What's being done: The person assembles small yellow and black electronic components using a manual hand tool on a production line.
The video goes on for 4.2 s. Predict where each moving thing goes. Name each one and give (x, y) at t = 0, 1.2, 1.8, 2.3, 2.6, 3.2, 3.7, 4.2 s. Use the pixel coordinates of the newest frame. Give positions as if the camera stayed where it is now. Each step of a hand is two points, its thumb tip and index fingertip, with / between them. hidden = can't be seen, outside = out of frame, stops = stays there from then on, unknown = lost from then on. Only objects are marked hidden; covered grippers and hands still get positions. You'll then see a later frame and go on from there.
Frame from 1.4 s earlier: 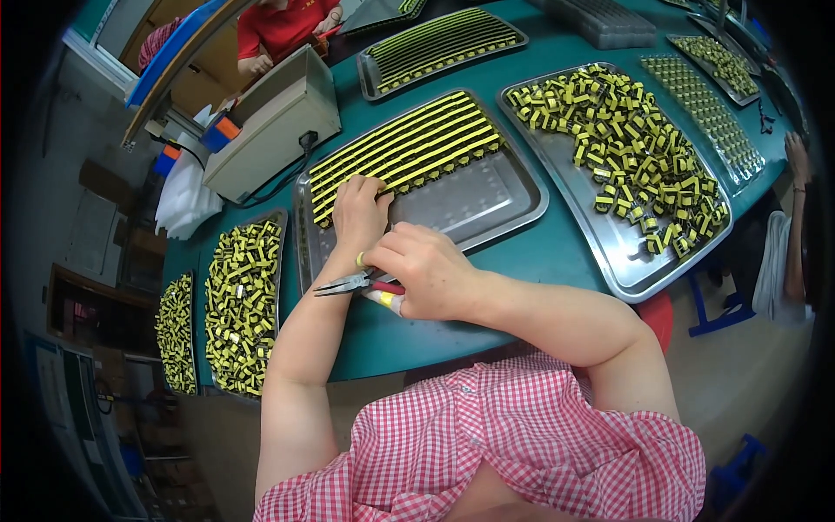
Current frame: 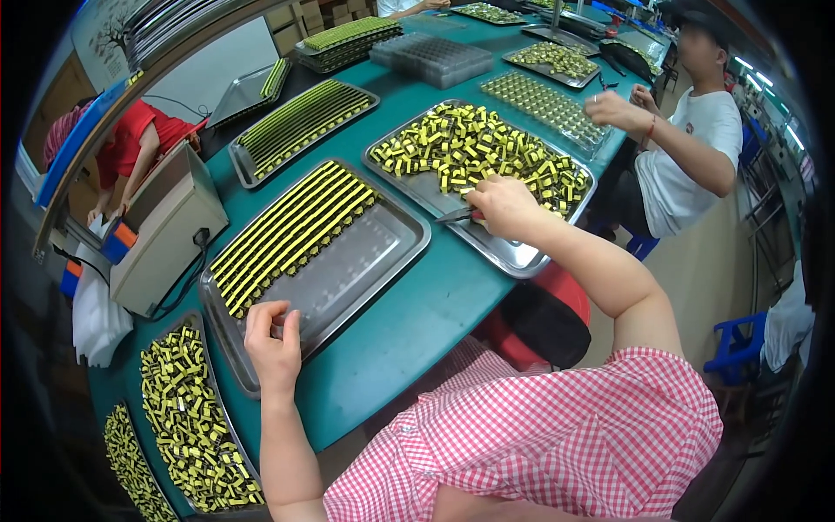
red-handled needle-nose pliers: (465, 214) (304, 286) (312, 266) (315, 281) (312, 284) (315, 285) (319, 285) (323, 282)
small yellow and black transformer: hidden (288, 302) (282, 305) (270, 301) stops
small flat brown plate: hidden (299, 345) (295, 346) (261, 329) stops
left hand: (294, 315)/(287, 309) (286, 308)/(287, 300) (283, 315)/(282, 294) (276, 310)/(265, 292) (280, 309)/(266, 296) stops
right hand: (487, 216)/(478, 205) (299, 311)/(296, 286) (311, 286)/(315, 269) (324, 287)/(324, 262) (325, 289)/(321, 264) (326, 289)/(322, 264) stops

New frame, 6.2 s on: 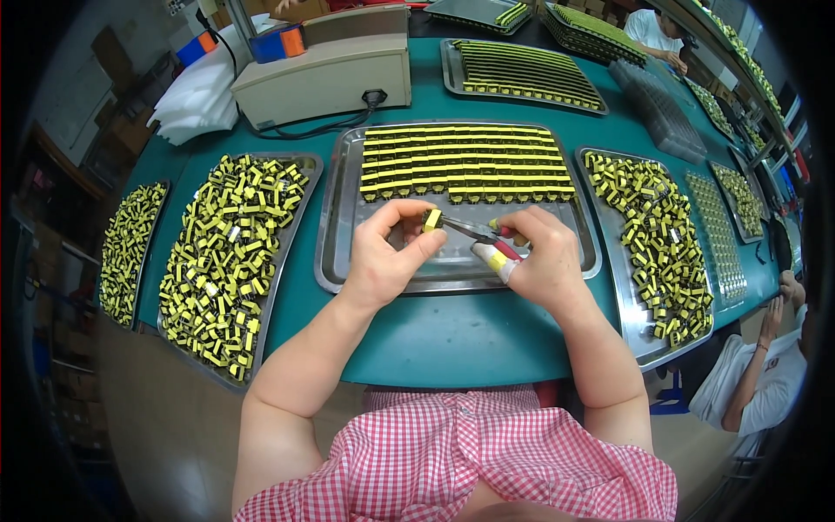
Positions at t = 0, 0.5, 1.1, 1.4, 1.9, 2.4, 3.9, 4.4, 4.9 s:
red-handled needle-nose pliers: (485, 238) (486, 239) (481, 240) (479, 236) (479, 239) (498, 221) (467, 297) (463, 302) (460, 311)
small yellow and black transformer: (432, 219) (432, 219) (430, 216) (431, 213) (434, 216) (463, 239) (448, 272) (447, 275) (444, 278)
small flat brown plate: (397, 238) (396, 237) (398, 238) (400, 235) (401, 235) (426, 250) (428, 265) (431, 271) (430, 274)
left hand: (443, 238)/(434, 213) (442, 238)/(432, 211) (444, 233)/(431, 212) (435, 223)/(435, 203) (435, 226)/(438, 206) (461, 253)/(466, 220) (394, 202)/(451, 196) (405, 209)/(456, 196) (404, 205)/(471, 203)
right hand: (488, 251)/(507, 230) (485, 251)/(505, 232) (476, 251)/(499, 236) (472, 249)/(494, 235) (475, 252)/(494, 239) (487, 233)/(459, 245) (462, 284)/(464, 261) (460, 286)/(461, 264) (465, 289)/(457, 268)

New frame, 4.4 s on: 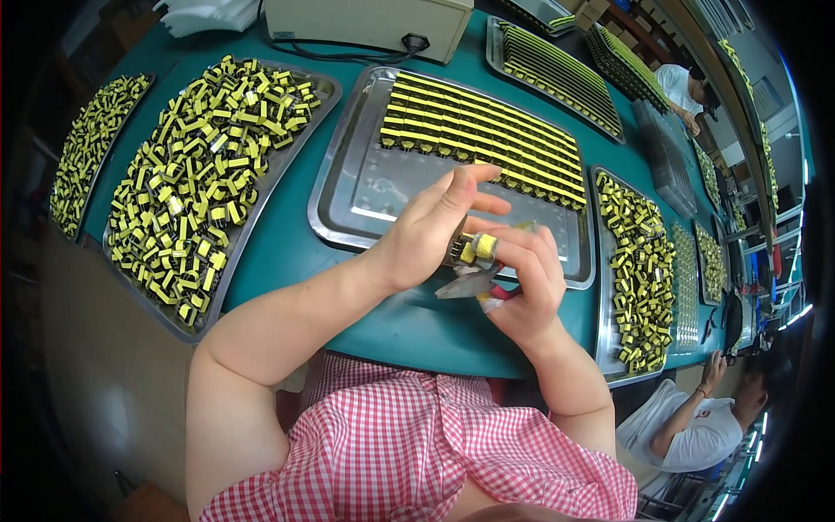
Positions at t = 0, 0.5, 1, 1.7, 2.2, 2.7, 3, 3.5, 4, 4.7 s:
red-handled needle-nose pliers: (476, 283) (474, 293) (466, 296) (457, 288) (456, 272) (554, 200) (539, 195) (577, 181) (580, 177) (567, 176)
small yellow and black transformer: (466, 251) (464, 253) (462, 256) (457, 251) (456, 241) (511, 201) (468, 179) (444, 159) stops
small flat brown plate: (453, 241) (451, 245) (449, 249) (449, 245) (453, 236) (448, 211) (429, 193) hidden hidden hidden
left hand: (455, 167)/(493, 171) (454, 162)/(506, 183) (456, 163)/(517, 205) (462, 169)/(510, 205) (465, 176)/(493, 197) (490, 221)/(493, 182) (471, 194)/(470, 166) (440, 169)/(439, 150) (440, 163)/(444, 151) (444, 167)/(449, 152)
right hand: (471, 264)/(491, 244) (478, 269)/(488, 247) (476, 279)/(486, 255) (474, 276)/(481, 249) (468, 269)/(476, 247) (529, 210)/(521, 186) (525, 205)/(510, 190) (552, 181)/(546, 174) (559, 181)/(554, 175) (545, 184)/(545, 174)

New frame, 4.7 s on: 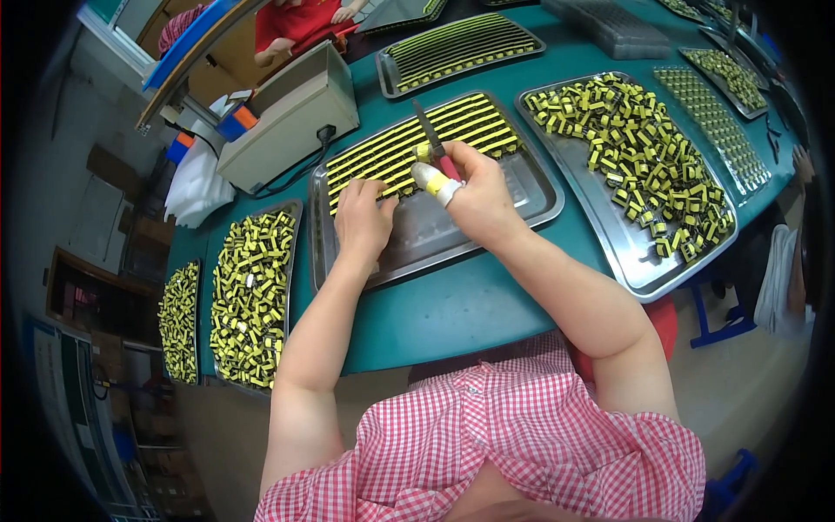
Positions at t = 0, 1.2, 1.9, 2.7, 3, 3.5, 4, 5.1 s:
red-handled needle-nose pliers: (437, 147) (413, 219) (431, 222) (430, 194) (521, 165) (621, 201) (620, 202) (445, 211)
left hand: (392, 202)/(385, 191) (430, 245)/(429, 234) (393, 246)/(390, 231) (408, 231)/(406, 227) (409, 226)/(408, 224) (428, 238)/(426, 236) (430, 248)/(432, 244) (375, 217)/(402, 212)
right hand: (417, 171)/(423, 161) (418, 225)/(417, 196) (440, 225)/(433, 184) (436, 205)/(432, 179) (539, 182)/(538, 167) (637, 209)/(641, 202) (632, 218)/(635, 201) (441, 224)/(452, 204)

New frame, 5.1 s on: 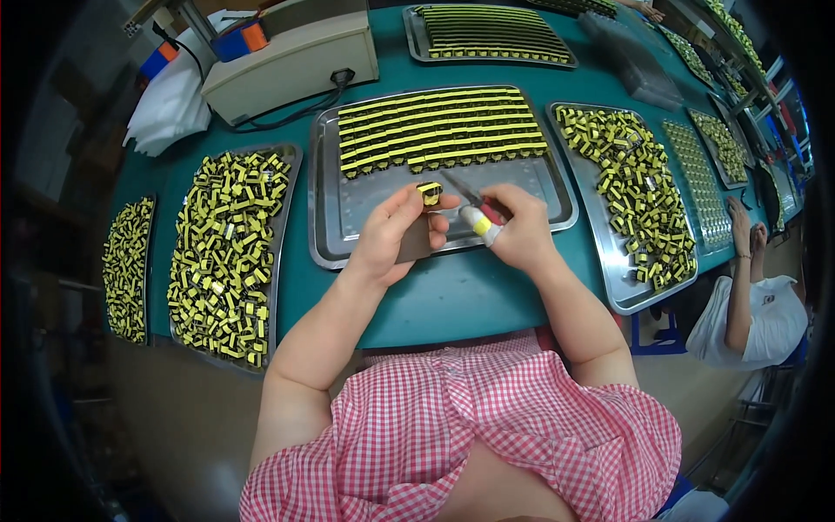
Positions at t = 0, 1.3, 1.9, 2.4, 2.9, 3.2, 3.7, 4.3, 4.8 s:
small flat brown plate: (415, 240) (407, 239) (397, 216) stops
left hand: (412, 192)/(437, 192) (411, 197)/(421, 184) (420, 202)/(419, 182) unknown
right hand: (469, 212)/(481, 194) (473, 222)/(487, 201) (473, 224)/(485, 202) (473, 224)/(485, 201) (473, 225)/(486, 202) (475, 225)/(487, 203) (481, 224)/(492, 204) (471, 225)/(484, 202) (470, 228)/(483, 205)

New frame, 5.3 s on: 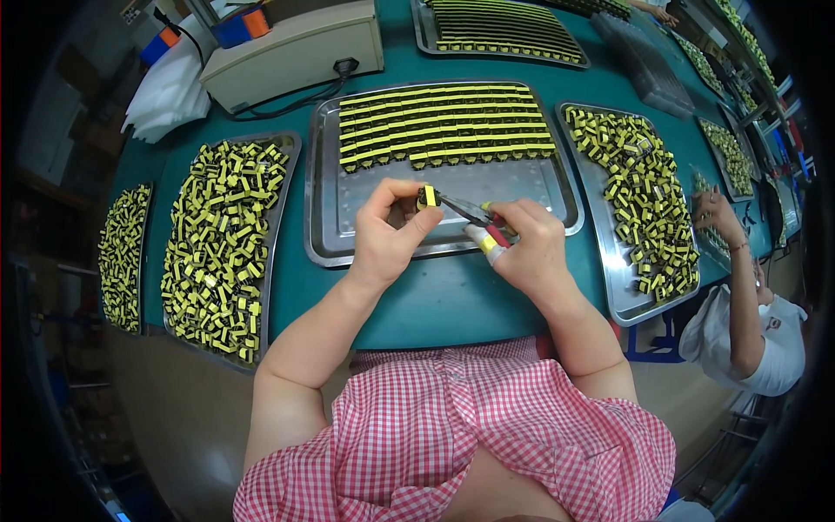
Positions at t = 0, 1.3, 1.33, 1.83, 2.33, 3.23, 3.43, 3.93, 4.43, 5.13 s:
red-handled needle-nose pliers: (481, 219) (473, 215) (473, 215) (486, 199) (491, 198) (456, 275) (454, 274) (440, 277) (446, 283) (433, 278)
small yellow and black transformer: (428, 197) (431, 200) (431, 200) (439, 203) (459, 220) (439, 249) (439, 248) (432, 253) stops
small flat brown plate: (397, 215) (413, 243) (413, 243) (410, 219) (422, 228) (420, 248) (420, 247) (427, 252) (423, 253) hidden
left hand: (439, 213)/(424, 193) (423, 200)/(437, 188) (424, 201)/(437, 189) (433, 211)/(441, 189) (448, 224)/(456, 191) (391, 184)/(448, 182) (394, 185)/(449, 181) (412, 196)/(457, 188) (398, 187)/(464, 189) (421, 198)/(460, 195)
right hand: (477, 231)/(492, 209) (469, 229)/(483, 211) (469, 229)/(483, 211) (473, 213)/(461, 209) (480, 219)/(463, 219) (460, 264)/(453, 243) (462, 265)/(452, 243) (459, 272)/(444, 247) (458, 274)/(447, 246) (454, 273)/(440, 248)

